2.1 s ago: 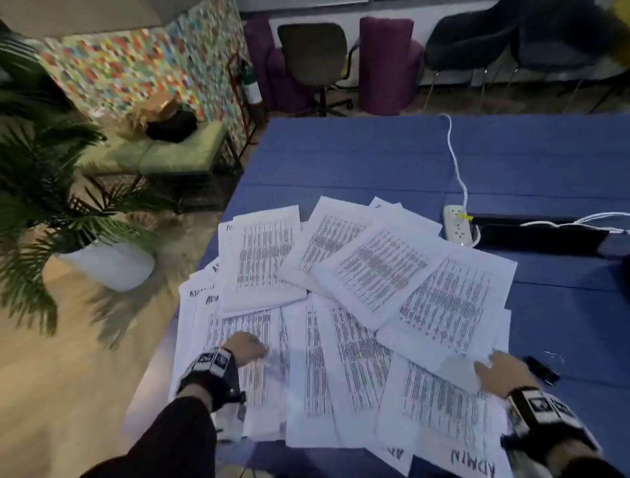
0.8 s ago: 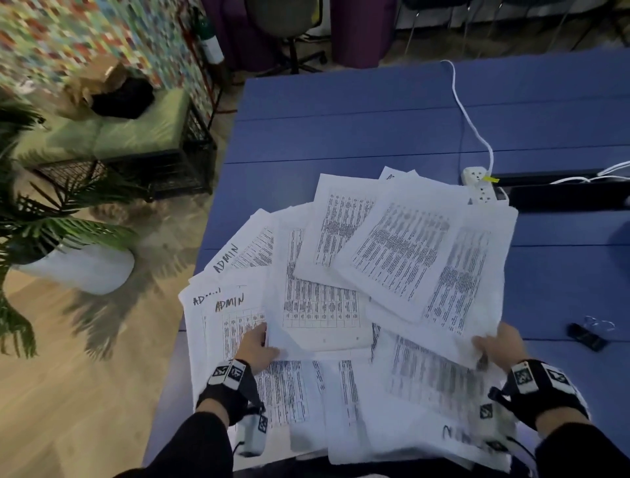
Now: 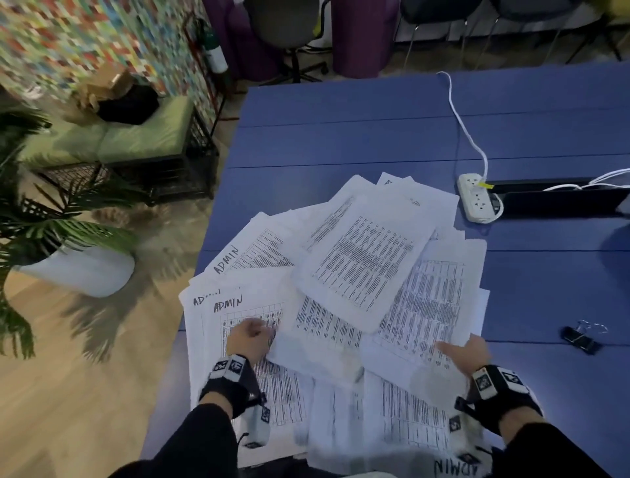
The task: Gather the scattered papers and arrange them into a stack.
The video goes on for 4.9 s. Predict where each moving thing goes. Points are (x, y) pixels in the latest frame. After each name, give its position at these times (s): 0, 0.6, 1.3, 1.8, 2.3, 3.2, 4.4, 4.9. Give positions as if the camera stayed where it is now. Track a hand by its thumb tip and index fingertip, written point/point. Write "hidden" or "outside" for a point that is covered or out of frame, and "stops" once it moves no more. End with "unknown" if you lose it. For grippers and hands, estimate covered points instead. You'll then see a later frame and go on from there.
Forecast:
pile of printed papers: (349, 320) (342, 328) (343, 327) (347, 325) (354, 323) (361, 307) (374, 335) (384, 344)
left hand: (269, 331)/(264, 325) (236, 345)/(223, 345) (199, 309)/(191, 296) (240, 333)/(225, 326) (160, 276)/(151, 259) (310, 312)/(293, 301) (342, 332)/(317, 318) (319, 296)/(310, 297)
right hand: (435, 344)/(451, 343) (425, 343)/(468, 338) (433, 360)/(464, 352) (430, 360)/(466, 353) (435, 361)/(461, 353) (447, 339)/(473, 336) (442, 313)/(471, 327) (441, 346)/(458, 339)

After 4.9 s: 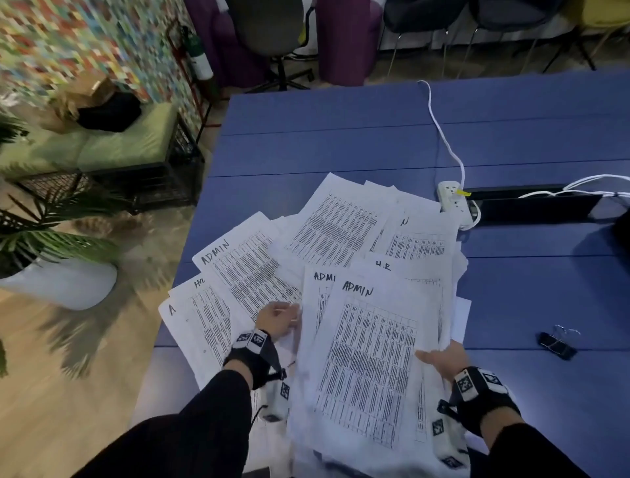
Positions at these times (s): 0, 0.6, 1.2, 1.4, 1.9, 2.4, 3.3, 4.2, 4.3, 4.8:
pile of printed papers: (364, 355) (368, 352) (368, 358) (381, 364) (374, 355) (391, 347) (351, 357) (348, 355) stops
left hand: (298, 307)/(290, 308) (292, 317)/(298, 321) (305, 338)/(303, 334) (325, 361)/(320, 368) (258, 316)/(235, 315) (248, 340)/(240, 320) (295, 350)/(267, 338) (306, 343)/(270, 337) (299, 349)/(271, 338) (288, 352)/(258, 344)
right hand: (420, 356)/(437, 348) (416, 343)/(445, 347) (425, 364)/(447, 351) (428, 366)/(444, 358) (413, 360)/(452, 352) (447, 354)/(450, 348) (389, 363)/(409, 343) (419, 302)/(422, 303) (431, 300)/(434, 295) (440, 304)/(442, 304)

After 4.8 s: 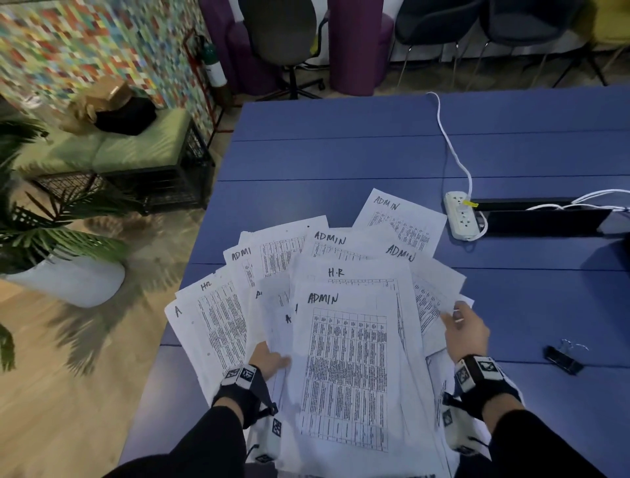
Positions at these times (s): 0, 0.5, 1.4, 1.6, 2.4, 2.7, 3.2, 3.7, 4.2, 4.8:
pile of printed papers: (349, 360) (347, 361) (337, 339) (348, 325) (357, 271) (357, 256) (364, 236) (370, 241) (380, 221) (374, 236)
left hand: (292, 356)/(262, 347) (296, 354)/(266, 348) (294, 348)/(271, 336) (307, 339)/(294, 317) (302, 290)/(303, 284) (301, 284)/(300, 281) (287, 255)/(275, 234) (312, 270)/(309, 248) (303, 230)/(311, 228) (332, 250)/(313, 235)
right hand: (445, 313)/(447, 314) (422, 326)/(423, 313) (414, 320)/(406, 322) (389, 332)/(408, 317) (412, 290)/(411, 294) (401, 285)/(406, 285) (407, 259)/(408, 263) (403, 251)/(411, 250) (446, 221)/(452, 215) (411, 240)/(430, 220)

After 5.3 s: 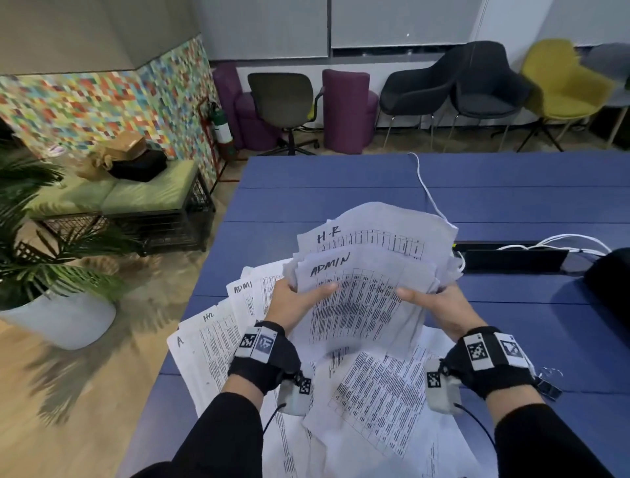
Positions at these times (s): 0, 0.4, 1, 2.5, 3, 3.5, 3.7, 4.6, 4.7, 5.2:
pile of printed papers: (364, 286) (362, 291) (352, 295) (305, 385) (310, 386) (310, 387) (350, 389) (325, 378) (322, 380) (312, 376)
printed sheet marked ADMIN: (380, 274) (380, 274) (380, 274) (380, 274) (380, 274) (380, 274) (380, 274) (380, 274) (380, 274) (330, 238)
left hand: (341, 284)/(328, 274) (303, 226)/(307, 254) (322, 234)/(301, 243) (267, 387)/(238, 382) (275, 393)/(235, 388) (268, 386)/(243, 387) (283, 377)/(257, 374) (289, 373)/(276, 370) (289, 375)/(274, 371) (270, 377)/(270, 371)
right hand: (397, 295)/(396, 271) (389, 312)/(391, 284) (382, 317)/(382, 293) (415, 389)/(452, 382) (442, 370)/(440, 367) (483, 369)/(477, 371) (426, 385)/(430, 385) (346, 291)/(349, 283) (332, 290)/(337, 281) (356, 285)/(362, 290)

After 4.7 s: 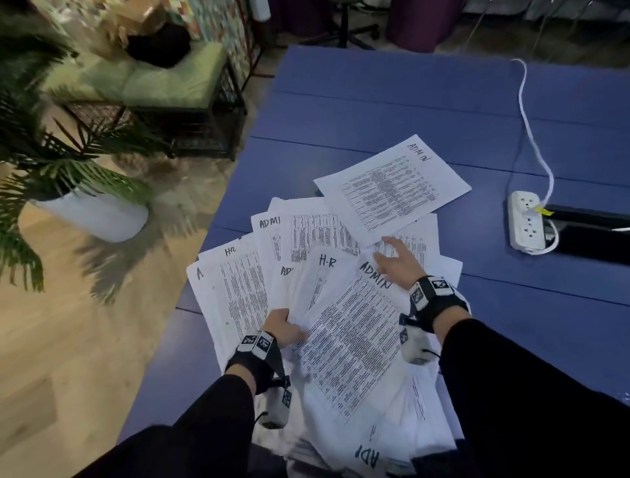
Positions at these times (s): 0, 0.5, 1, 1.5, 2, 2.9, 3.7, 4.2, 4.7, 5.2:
pile of printed papers: (345, 345) (335, 343) (310, 331) (314, 343) (326, 349) (317, 358) (352, 349) (357, 343) (420, 345) (395, 348)
printed sheet marked ADMIN: (392, 190) (400, 203) (411, 261) (416, 248) (412, 299) (572, 235) (360, 298) (359, 307) (440, 293) (419, 310)
left hand: (309, 335)/(294, 323) (289, 336)/(289, 329) (250, 339)/(237, 335) (257, 351)/(245, 343) (258, 349)/(246, 341) (260, 352)/(249, 343) (305, 338)/(275, 335) (315, 353)/(284, 336) (269, 337)/(239, 351) (290, 337)/(242, 330)
right hand: (374, 252)/(381, 239) (405, 249)/(410, 255) (426, 352)/(445, 328) (430, 351)/(444, 358) (459, 362)/(466, 343) (602, 366)/(601, 345) (415, 359)/(427, 347) (386, 377)/(417, 362) (475, 374)/(480, 361) (453, 387)/(465, 377)

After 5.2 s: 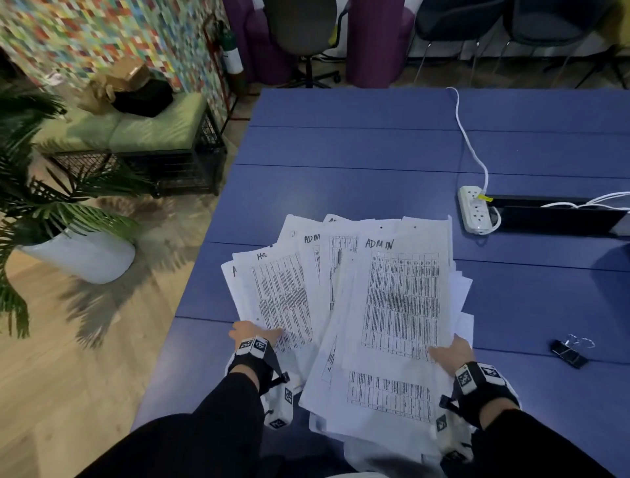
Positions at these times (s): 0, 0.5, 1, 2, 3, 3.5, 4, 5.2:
pile of printed papers: (379, 325) (380, 325) (380, 324) (369, 334) (312, 314) (308, 317) (300, 314) (325, 335)
printed sheet marked ADMIN: (402, 304) (402, 302) (402, 302) (412, 273) (294, 243) (296, 243) (302, 243) (336, 252)
left hand: (284, 328)/(239, 329) (278, 314)/(278, 311) (251, 269)/(224, 274) (342, 334)/(319, 323) (260, 327)/(246, 338) (265, 332)/(247, 343) (265, 336)/(253, 340) (286, 345)/(276, 347)
right hand: (433, 353)/(443, 345) (434, 350)/(442, 343) (434, 354)/(437, 346) (409, 331)/(439, 332) (413, 345)/(449, 333) (384, 300)/(403, 290) (366, 312)/(371, 321) (436, 235)/(432, 232)

